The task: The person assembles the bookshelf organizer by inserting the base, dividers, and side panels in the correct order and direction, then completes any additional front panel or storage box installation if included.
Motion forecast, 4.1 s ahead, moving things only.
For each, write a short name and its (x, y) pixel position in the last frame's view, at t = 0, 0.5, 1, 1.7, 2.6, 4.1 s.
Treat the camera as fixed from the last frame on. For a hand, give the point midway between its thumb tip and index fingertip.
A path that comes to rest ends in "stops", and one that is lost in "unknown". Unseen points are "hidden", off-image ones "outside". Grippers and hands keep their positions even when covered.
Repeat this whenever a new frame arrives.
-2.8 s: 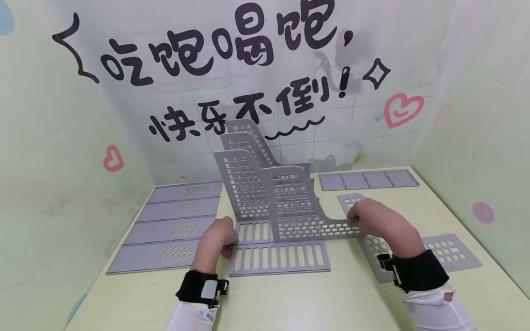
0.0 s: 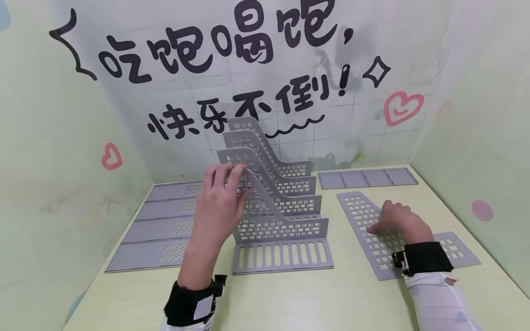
gray perforated side panel: (393, 243) (392, 239) (378, 211) (375, 226) (361, 235) (338, 243)
left hand: (241, 178) (241, 178) (240, 178) (240, 178) (240, 178) (228, 253)
right hand: (371, 222) (369, 216) (372, 189) (371, 216) (356, 228) (357, 246)

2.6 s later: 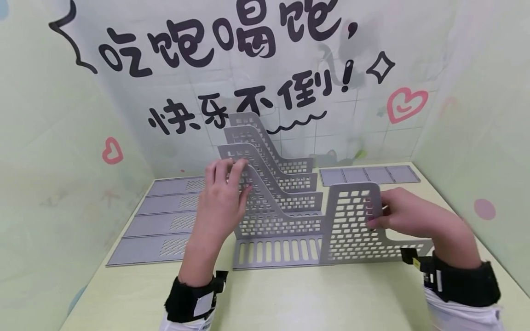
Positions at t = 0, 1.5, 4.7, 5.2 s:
gray organizer frame with slotted base: (274, 209) (274, 210) (277, 206) (288, 207)
gray perforated divider: (263, 210) (261, 210) (261, 209) (280, 222)
gray perforated side panel: (363, 234) (339, 240) (258, 249) (282, 264)
left hand: (241, 174) (228, 249) unknown
right hand: (357, 226) (358, 244) (327, 224) (349, 196)

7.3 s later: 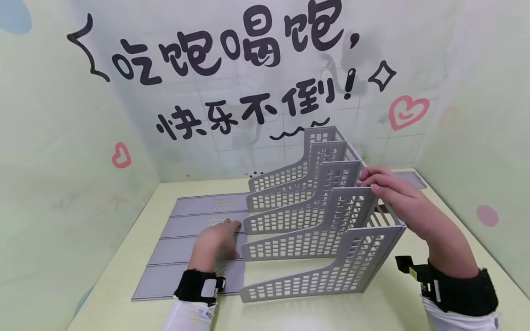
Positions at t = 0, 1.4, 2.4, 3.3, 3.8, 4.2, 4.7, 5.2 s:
gray perforated side panel: (340, 273) (338, 271) (329, 272) (333, 272) (331, 271) (332, 271) (328, 272) (326, 272)
left hand: (232, 239) (237, 238) (230, 260) (227, 275) (228, 272) unknown
right hand: (357, 191) (357, 191) (348, 191) (347, 192) (347, 192) (347, 192) (347, 193) (343, 192)

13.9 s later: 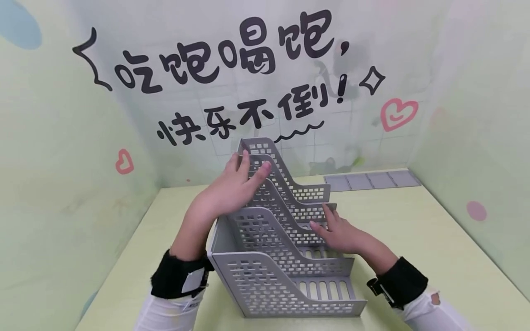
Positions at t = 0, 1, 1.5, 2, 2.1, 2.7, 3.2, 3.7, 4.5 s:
gray organizer frame with slotted base: (282, 234) (284, 233) (284, 233) (284, 233) (284, 233) (284, 233) (284, 233) (284, 233) (293, 224)
gray perforated divider: (273, 244) (274, 243) (274, 243) (274, 243) (274, 243) (274, 243) (274, 243) (275, 243) (283, 232)
gray perforated side panel: (270, 291) (269, 290) (269, 290) (269, 290) (269, 290) (269, 290) (269, 290) (270, 290) (280, 276)
large gray back panel: (222, 234) (224, 238) (224, 238) (224, 238) (224, 238) (224, 238) (224, 238) (225, 241) (238, 227)
narrow gray front panel: (372, 181) (371, 180) (377, 188) (381, 230) (386, 235) (385, 225) (372, 226) (359, 228) (356, 220)
left hand: (249, 154) (249, 160) (244, 180) (248, 189) (248, 190) unknown
right hand: (310, 212) (348, 192) (355, 206) (377, 231) (377, 230) (378, 212) (360, 206) (351, 212) (340, 201)

